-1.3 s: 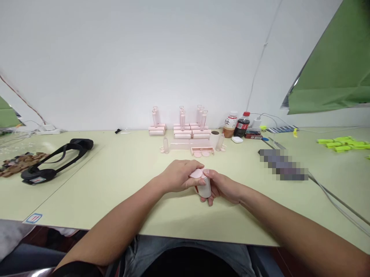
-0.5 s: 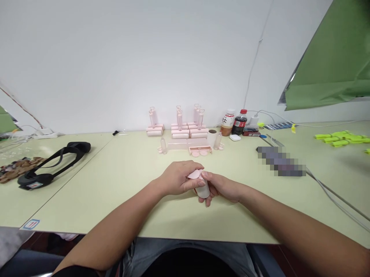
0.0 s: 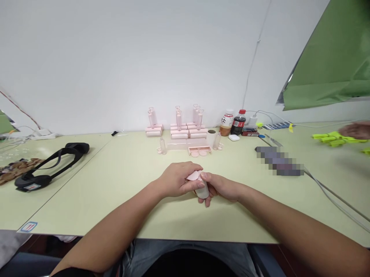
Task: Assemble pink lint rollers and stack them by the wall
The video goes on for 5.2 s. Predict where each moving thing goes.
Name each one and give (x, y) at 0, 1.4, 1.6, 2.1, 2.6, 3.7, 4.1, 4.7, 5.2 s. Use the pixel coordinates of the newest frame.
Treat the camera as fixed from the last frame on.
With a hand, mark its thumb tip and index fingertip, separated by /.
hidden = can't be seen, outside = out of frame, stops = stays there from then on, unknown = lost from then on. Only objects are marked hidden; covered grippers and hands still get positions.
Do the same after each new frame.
pink lint roller head with white roll: (200, 185) (200, 184) (198, 182) (195, 167) (196, 165) (200, 167) stops
left hand: (214, 184)/(213, 173) (219, 189)/(207, 176) (214, 180)/(205, 171) (203, 160)/(199, 154) (203, 160)/(200, 165) (212, 162)/(208, 166) (212, 161)/(210, 166) (210, 162)/(209, 170) (208, 165)/(206, 173)
right hand: (211, 171)/(205, 188) (210, 169)/(209, 191) (209, 169)/(205, 186) (205, 171)/(205, 166) stops

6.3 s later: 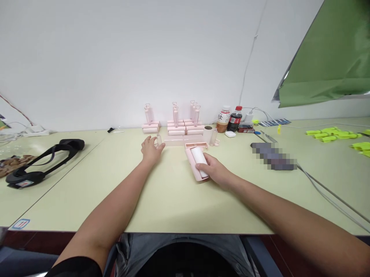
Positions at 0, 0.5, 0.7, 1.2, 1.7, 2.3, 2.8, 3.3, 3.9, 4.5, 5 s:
pink lint roller head with white roll: (198, 163) (200, 162) (203, 159) (206, 156) (205, 157) (204, 160) (205, 162) (205, 162) (211, 164) (212, 171) (227, 190)
clear roller handle tube: (159, 140) (162, 141) (170, 145) (192, 161) (190, 160) (189, 162) (189, 165) (189, 165) (189, 166) (194, 152) (199, 158)
pink handle cap with hanging loop: (156, 147) (156, 147) (156, 147) (156, 147) (156, 147) (156, 147) (156, 147) (156, 147) (156, 147) (169, 150) (180, 153)
left hand: (174, 143)/(167, 138) (176, 145)/(172, 143) (182, 148)/(180, 145) (202, 164)/(202, 161) (201, 164)/(201, 160) (202, 164)/(201, 161) (203, 166)/(203, 163) (203, 166)/(202, 163) (209, 170)/(209, 163) (171, 151)/(173, 149) (193, 150)/(191, 146)
right hand: (205, 163)/(205, 159) (207, 161)/(206, 157) (211, 157)/(210, 155) (215, 156)/(211, 150) (214, 158)/(211, 151) (211, 160)/(209, 152) (210, 163)/(210, 155) (209, 163)/(210, 154) (232, 152)/(201, 165) (225, 152)/(217, 160) (213, 169)/(213, 161)

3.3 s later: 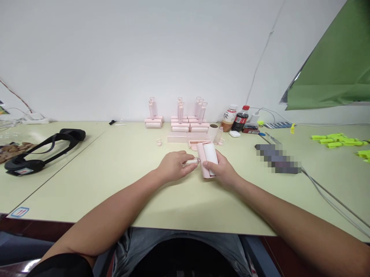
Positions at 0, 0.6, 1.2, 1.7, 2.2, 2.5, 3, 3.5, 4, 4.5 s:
pink lint roller head with white roll: (208, 160) (215, 162) (216, 169) (230, 189) (229, 173) (229, 166) (235, 172) (237, 174) (237, 173) (237, 170)
clear roller handle tube: (193, 162) (194, 162) (201, 149) (204, 156) (204, 168) hidden hidden hidden hidden hidden
pink handle cap with hanging loop: (159, 142) (159, 142) (173, 146) (184, 149) (196, 164) (194, 167) (199, 178) (202, 178) (203, 177) (203, 172)
left hand: (206, 164)/(205, 161) (212, 168)/(212, 161) (173, 147)/(175, 145) (197, 147)/(194, 143) (211, 164)/(207, 161) (211, 170)/(202, 175) (217, 182)/(201, 186) (216, 180)/(205, 186) (214, 180)/(208, 183) (218, 168)/(207, 178)
right hand: (213, 161)/(213, 152) (238, 151)/(205, 162) (232, 151)/(222, 158) (217, 168)/(217, 159) (218, 172)/(213, 172) (217, 174)/(215, 175) (215, 179)/(216, 182) (215, 178)/(215, 179) (215, 178)/(215, 179) (215, 171)/(214, 175)

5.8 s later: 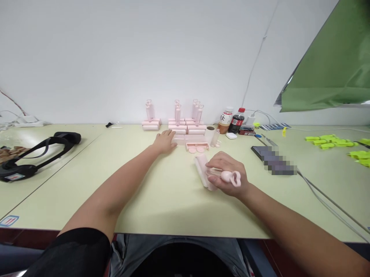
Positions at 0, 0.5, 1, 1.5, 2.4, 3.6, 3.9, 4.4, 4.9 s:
pink lint roller head with white roll: (204, 170) (194, 148) (189, 152) (188, 152) (186, 166) (149, 132) (149, 130) (149, 128) (150, 126)
clear roller handle tube: (217, 172) (215, 149) (211, 153) (209, 153) (205, 162) (148, 118) (146, 117) stops
pink handle cap with hanging loop: (231, 178) (239, 151) (236, 155) (234, 154) (221, 159) (147, 105) stops
translucent pink roller cover: (178, 139) (170, 147) (177, 151) (178, 151) hidden hidden hidden hidden hidden
left hand: (186, 143)/(186, 134) (179, 146)/(177, 143) (188, 151)/(189, 145) (191, 152)/(192, 145) (193, 152)/(192, 157) (167, 140)/(165, 135) (165, 138)/(162, 134) (167, 133)/(160, 133) (168, 130)/(156, 126)
right hand: (218, 174)/(216, 169) (232, 144)/(229, 146) (230, 149)/(225, 149) (228, 149)/(223, 150) (207, 167)/(207, 164) (207, 170)/(203, 167) (206, 171)/(202, 169) (205, 173)/(201, 172) (205, 173)/(201, 172)

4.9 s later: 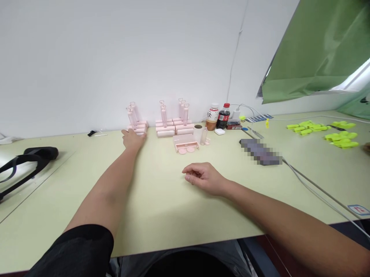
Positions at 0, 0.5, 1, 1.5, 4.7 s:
white adhesive refill roll: (198, 134) (198, 134) (198, 134) (198, 134) (183, 122)
left hand: (157, 133)/(144, 131) (155, 133)/(135, 126) (152, 133)/(136, 125) (154, 135)/(139, 126) (161, 159)/(164, 160)
right hand: (197, 176)/(194, 175) (196, 179)/(193, 177) (196, 180)/(193, 178) (196, 181)/(193, 179) (206, 119)/(206, 120)

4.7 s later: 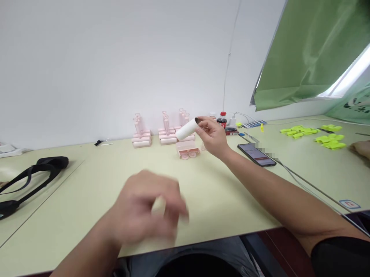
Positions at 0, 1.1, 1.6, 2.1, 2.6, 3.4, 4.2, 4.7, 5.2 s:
white adhesive refill roll: (187, 130) (168, 163) (171, 165) (175, 167) (178, 170) (176, 169) (176, 170) (176, 169) (175, 166)
round pink end cap: (184, 156) (187, 166) (187, 167) (190, 158) (185, 164) (183, 163) (182, 164) (182, 165) (179, 161)
left hand: (170, 163)/(172, 164) (186, 165)/(182, 158) (189, 168)/(186, 160) (192, 172)/(190, 162) (196, 175)/(194, 167) (195, 174)/(192, 168) (196, 173)/(194, 167) (196, 172)/(194, 165) (193, 168)/(190, 163)
right hand: (207, 127)/(207, 128) (197, 168)/(194, 162) (198, 168)/(195, 165) (200, 156)/(199, 151) (197, 166)/(201, 164) (194, 167)/(199, 165) (194, 168)/(196, 165) (193, 168)/(193, 162) (194, 167)/(192, 150)

